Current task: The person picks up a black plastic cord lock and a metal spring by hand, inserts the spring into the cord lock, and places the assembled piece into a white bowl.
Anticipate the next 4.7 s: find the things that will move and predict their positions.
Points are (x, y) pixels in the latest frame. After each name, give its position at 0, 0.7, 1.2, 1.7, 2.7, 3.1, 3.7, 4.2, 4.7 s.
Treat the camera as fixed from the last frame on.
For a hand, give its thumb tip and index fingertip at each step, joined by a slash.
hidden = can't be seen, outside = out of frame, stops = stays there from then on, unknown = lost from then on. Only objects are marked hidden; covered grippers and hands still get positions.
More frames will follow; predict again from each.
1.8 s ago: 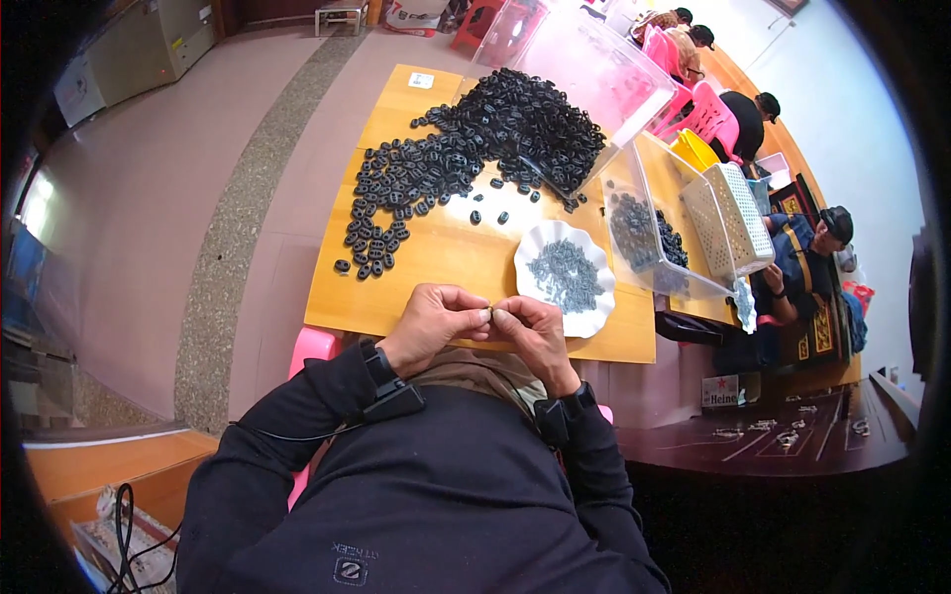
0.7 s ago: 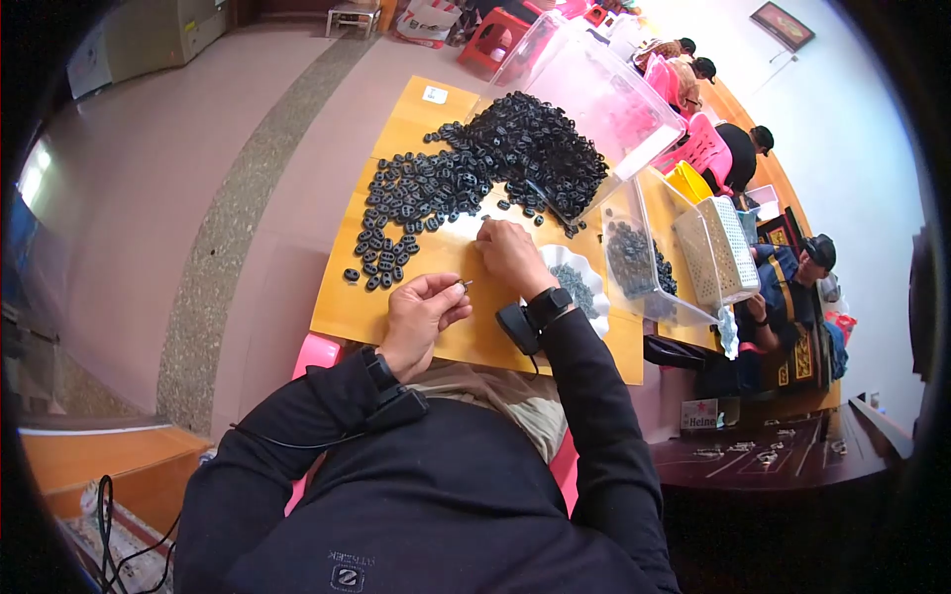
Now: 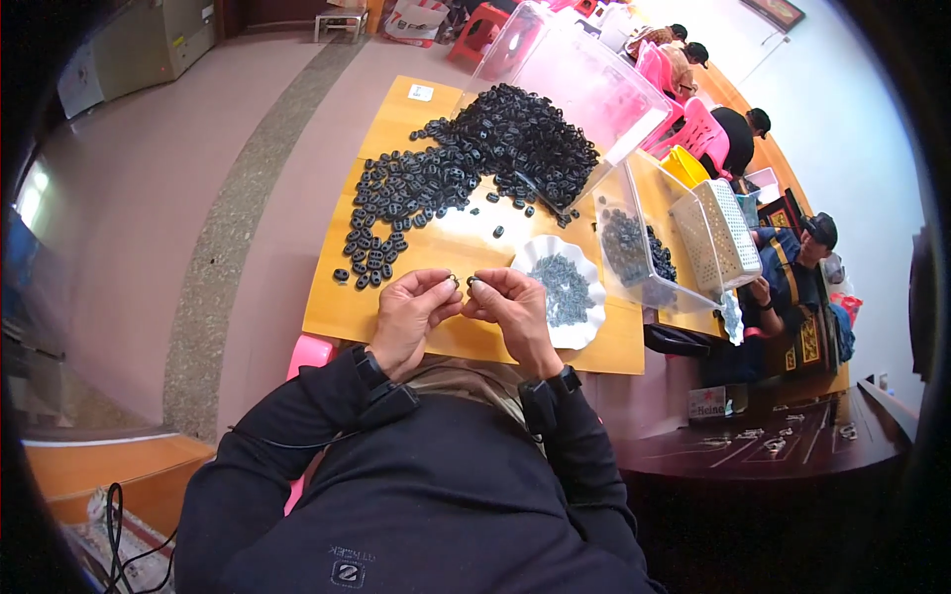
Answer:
black cord lock plunger with spring: (453, 279) (456, 283) (458, 287) (460, 292) (464, 297) (466, 298) (473, 306) stops
black oval cord lock body: (471, 282) (470, 298) (470, 301) (475, 297) (478, 298) (475, 301) (478, 309) stops
right hand: (480, 284)/(474, 277) (471, 307)/(466, 291) (470, 310)/(467, 295) (476, 308)/(472, 290) (479, 309)/(476, 291) (477, 311)/(473, 292) (476, 319)/(473, 299) (473, 323)/(467, 301) (472, 323)/(475, 296)

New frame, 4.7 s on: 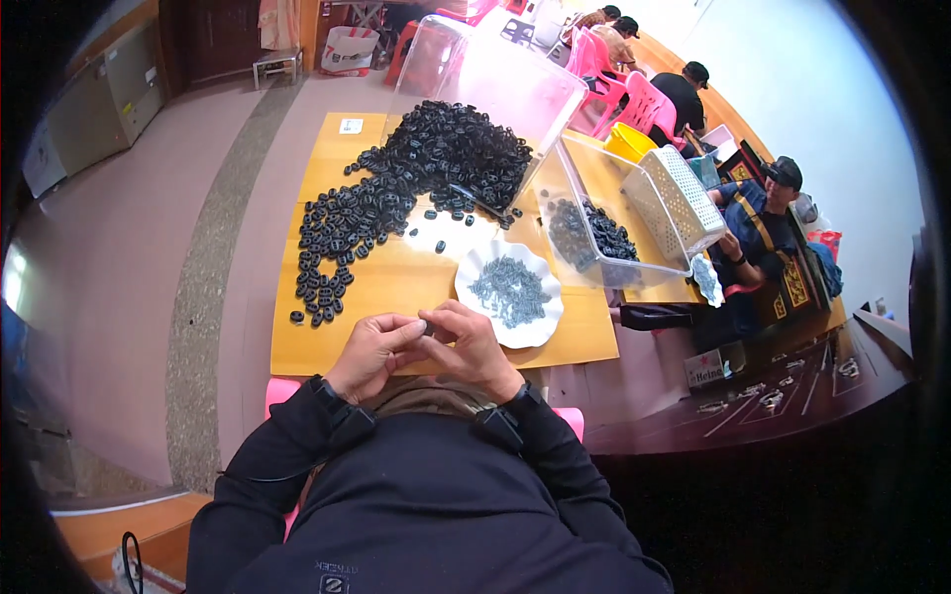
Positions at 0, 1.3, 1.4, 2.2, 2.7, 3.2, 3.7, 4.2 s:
black cord lock plunger with spring: (425, 324) (591, 214) (629, 209) hidden hidden hidden hidden hidden
black oval cord lock body: (428, 327) (591, 214) (629, 209) hidden hidden hidden hidden hidden
small black cord lock plunger: (413, 232) (413, 232) (413, 232) (410, 275) (408, 303) stops
left hand: (417, 323)/(424, 328) (424, 324)/(432, 328) (427, 324)/(434, 328) (422, 320)/(430, 320) (402, 306)/(409, 306) (406, 310)/(412, 312) stops
right hand: (424, 340)/(422, 314) (587, 228)/(596, 208) (621, 213)/(634, 196) (425, 240)/(430, 238) (417, 304)/(421, 318) (500, 304)/(501, 301) (500, 300)/(505, 300) (508, 292)/(508, 289)

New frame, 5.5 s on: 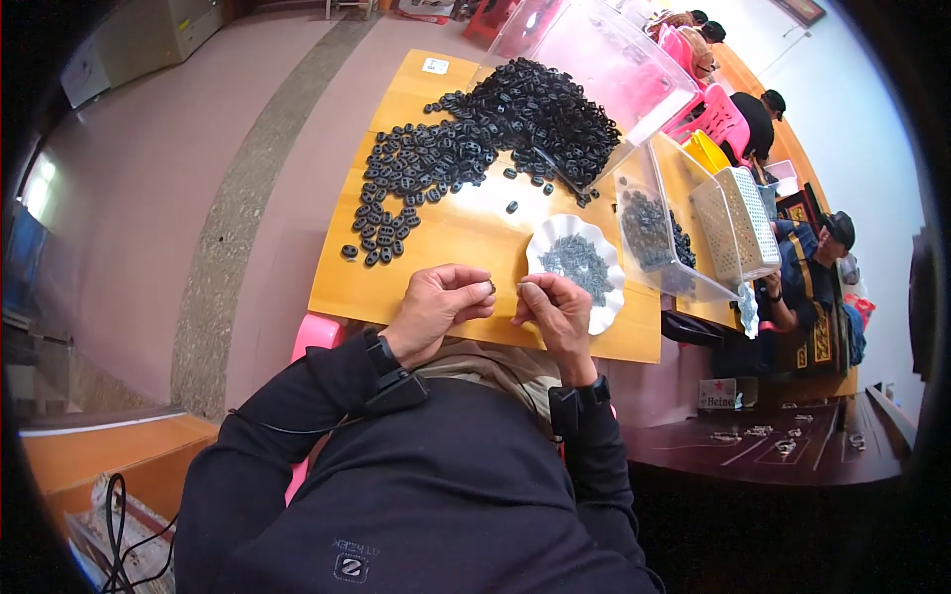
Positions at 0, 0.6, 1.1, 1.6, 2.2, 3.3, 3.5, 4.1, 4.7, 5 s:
small metal spring: (519, 284) (500, 289) (499, 289) (501, 289) (498, 291) hidden hidden hidden (507, 295) (502, 295)
left hand: (484, 286)/(487, 279) (485, 290)/(489, 284) (487, 291)/(491, 287) (491, 294)/(498, 293) (491, 295)/(496, 297) (496, 309)/(497, 312) (495, 303)/(495, 309) (497, 299)/(497, 305) (494, 295)/(500, 297) (486, 294)/(490, 289)
right hand: (527, 286)/(521, 285) (508, 288)/(502, 288) (505, 290)/(499, 291) (509, 289)/(502, 291) (503, 299)/(499, 296) (504, 310)/(508, 295) (518, 307)/(519, 294) (509, 303)/(508, 297) (512, 296)/(508, 297) (512, 295)/(505, 296)

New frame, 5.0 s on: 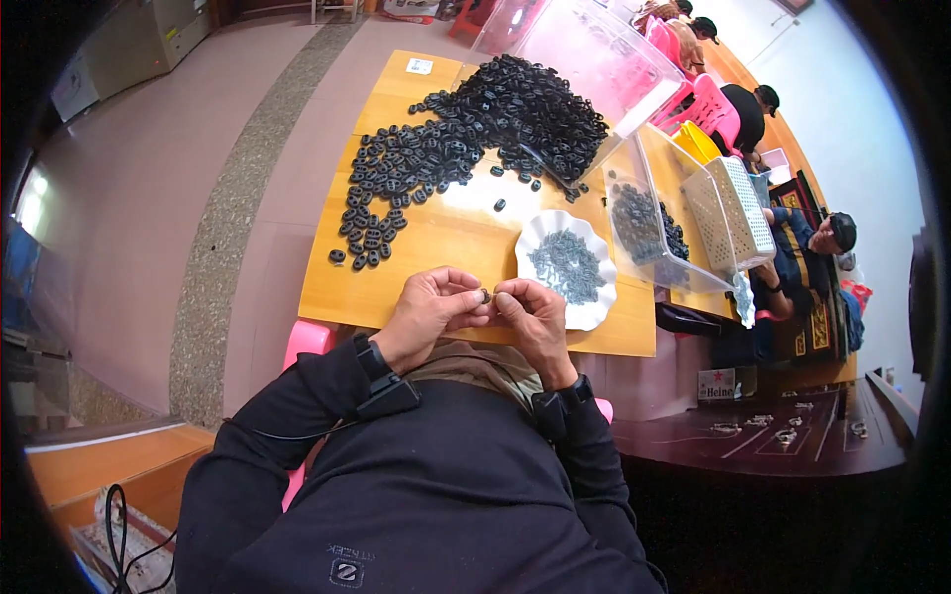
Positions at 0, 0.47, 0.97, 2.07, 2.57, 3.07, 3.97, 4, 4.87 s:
small black cord lock plunger: (484, 296) (485, 295) (485, 299) (490, 292) (489, 292) (489, 297) (477, 282) (476, 282) (472, 272)
small metal spring: (492, 294) (491, 295) (488, 297) (494, 290) (493, 291) (494, 295) (482, 282) (481, 282) (478, 270)
left hand: (476, 293)/(479, 288) (477, 293)/(480, 289) (477, 296)/(481, 291) (478, 289)/(487, 293) (479, 291)/(486, 296) (483, 296)/(488, 300) (469, 279)/(473, 287) (469, 278)/(473, 286) (463, 271)/(468, 277)
right hand: (502, 294)/(496, 295) (499, 294)/(493, 294) (494, 297)/(490, 297) (502, 292)/(494, 290) (502, 293)/(493, 292) (499, 295)/(492, 298) (516, 276)/(516, 270) (520, 264)/(520, 258) (500, 213)/(512, 211)

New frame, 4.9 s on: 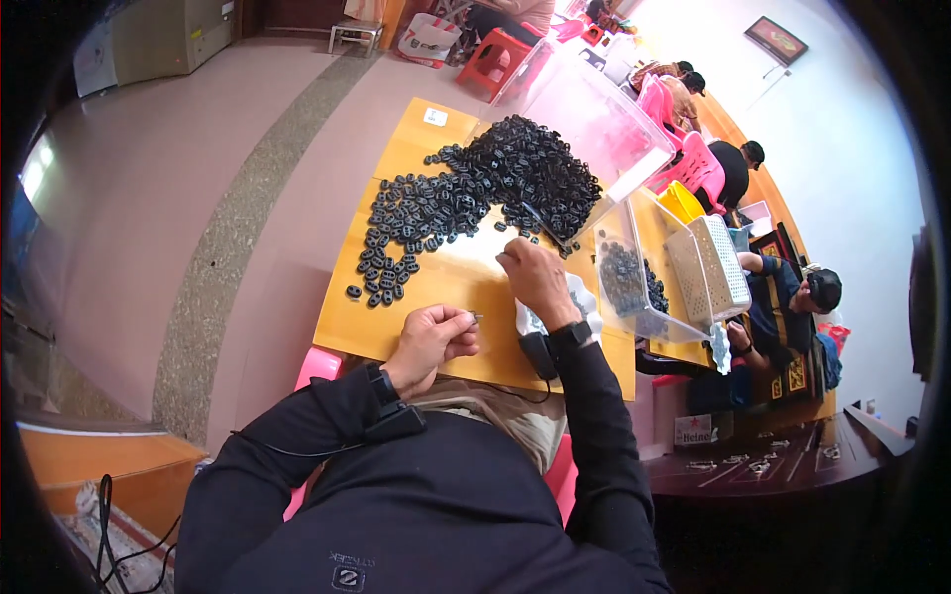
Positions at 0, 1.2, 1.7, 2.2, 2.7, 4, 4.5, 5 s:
black oval cord lock body: (499, 257) (481, 316) stops
right hand: (501, 264)/(511, 263) (481, 325)/(481, 309) (480, 327)/(481, 306) (486, 327)/(484, 307) stops

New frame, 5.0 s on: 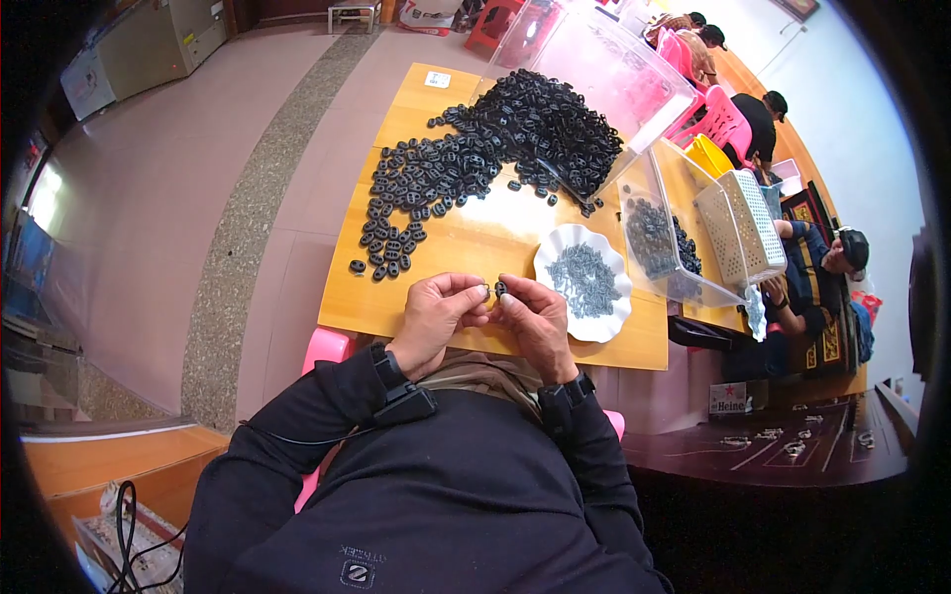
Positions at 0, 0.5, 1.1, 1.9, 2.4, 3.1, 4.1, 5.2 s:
left hand: (479, 288)/(483, 286) (479, 288)/(483, 284) (479, 289)/(483, 285) (477, 290)/(480, 286) (478, 297)/(482, 294) (480, 301)/(483, 296) (483, 304)/(486, 303) (487, 303)/(489, 308)
right hand: (506, 298)/(500, 279) (506, 299)/(499, 280) (505, 299)/(499, 280) (501, 306)/(497, 286) (501, 315)/(497, 292) stops

